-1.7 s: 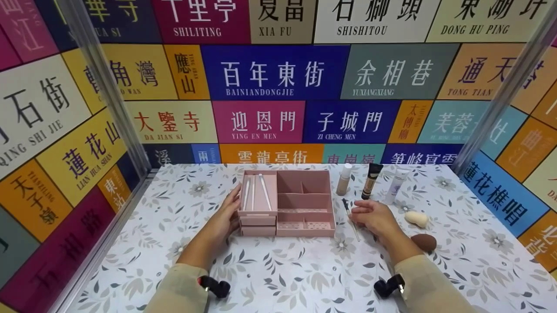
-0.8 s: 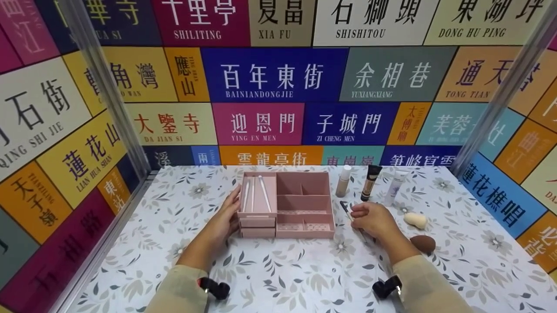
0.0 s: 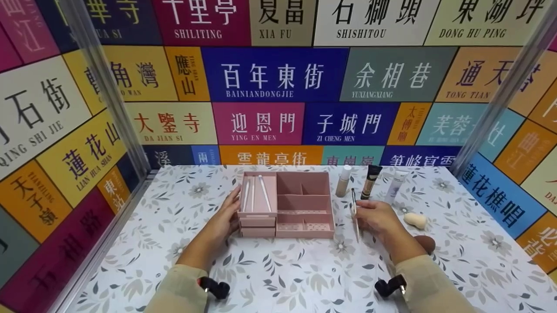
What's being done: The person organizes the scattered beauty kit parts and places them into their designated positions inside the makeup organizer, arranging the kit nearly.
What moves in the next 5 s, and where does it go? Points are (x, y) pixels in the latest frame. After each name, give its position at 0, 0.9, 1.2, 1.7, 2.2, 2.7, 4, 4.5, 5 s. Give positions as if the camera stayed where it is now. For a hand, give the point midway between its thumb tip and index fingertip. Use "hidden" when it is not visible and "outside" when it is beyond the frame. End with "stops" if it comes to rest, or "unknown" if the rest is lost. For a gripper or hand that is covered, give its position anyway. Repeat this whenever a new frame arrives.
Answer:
thin white makeup brush with black tip: (355, 216) (349, 202) (339, 199) (314, 197) (290, 201) (279, 193) (267, 194) stops
right hand: (358, 202) (354, 191) (344, 188) (319, 186) (295, 189) (284, 183) (284, 180) (307, 189) (347, 197)

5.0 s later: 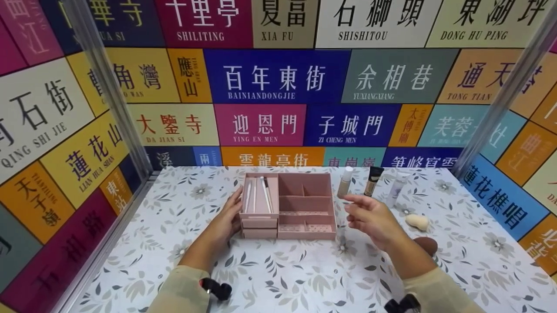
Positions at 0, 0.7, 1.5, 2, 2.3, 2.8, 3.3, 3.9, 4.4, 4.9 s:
brown teardrop makeup sponge: (426, 245) (426, 245) (426, 245) (426, 245) (425, 246) (425, 245) (420, 236) (394, 232) (374, 231) (346, 224)
right hand: (349, 199) (403, 206) (436, 217) (435, 225) (431, 230) (428, 231) (423, 224) (398, 220) (381, 220) (352, 217)

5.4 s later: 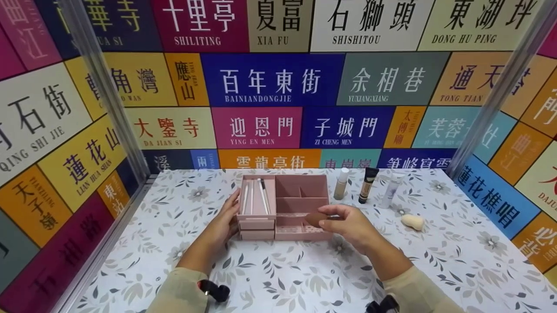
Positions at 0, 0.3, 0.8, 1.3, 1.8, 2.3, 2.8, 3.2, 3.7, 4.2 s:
brown teardrop makeup sponge: (317, 220) (302, 218) (290, 217) (293, 222) (290, 224) stops
right hand: (324, 213) (310, 212) (296, 211) (300, 216) (298, 220) (298, 221) (299, 218) (311, 207) (352, 199) (394, 196)

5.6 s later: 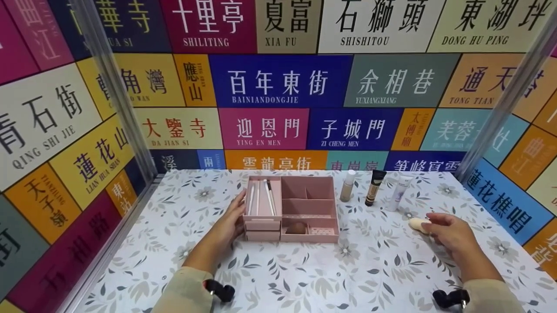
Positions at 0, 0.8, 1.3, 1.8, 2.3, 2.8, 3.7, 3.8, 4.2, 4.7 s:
cream gourd-shaped makeup sponge: (419, 225) (416, 220) (401, 215) (378, 212) (356, 211) (335, 207) (325, 218) (325, 217) (323, 224) (324, 228)
right hand: (427, 214) (423, 213) (407, 209) (384, 205) (363, 205) (344, 201) (334, 213) (334, 213) (331, 219) (330, 222)

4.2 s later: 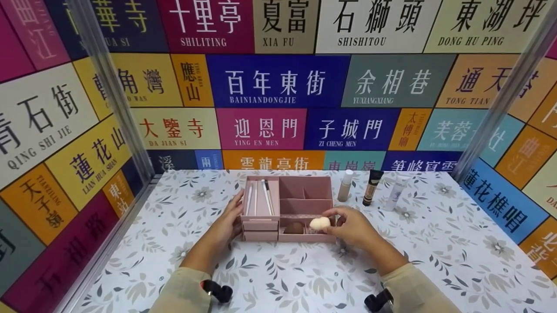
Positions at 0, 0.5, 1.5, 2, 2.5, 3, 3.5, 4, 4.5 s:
pale lavender cosmetic tube: (396, 193) (396, 193) (396, 193) (396, 193) (396, 193) (396, 193) (395, 193) (395, 193) (382, 187)
right hand: (329, 218) (328, 222) (356, 200) (387, 184) (413, 177) (417, 167) (407, 174) (406, 175) (392, 170)

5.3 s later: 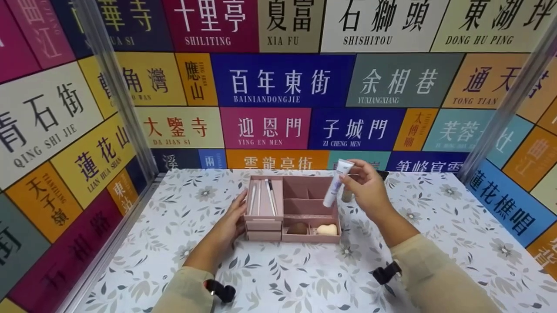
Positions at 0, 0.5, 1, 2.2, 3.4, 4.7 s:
pale lavender cosmetic tube: (336, 183) (304, 177) (293, 186) stops
black and tan foundation tube: (382, 176) (382, 176) (382, 176) (382, 176) (375, 188) (375, 187)
right hand: (348, 165) (315, 162) (301, 172) (335, 171) (389, 174) (387, 169)

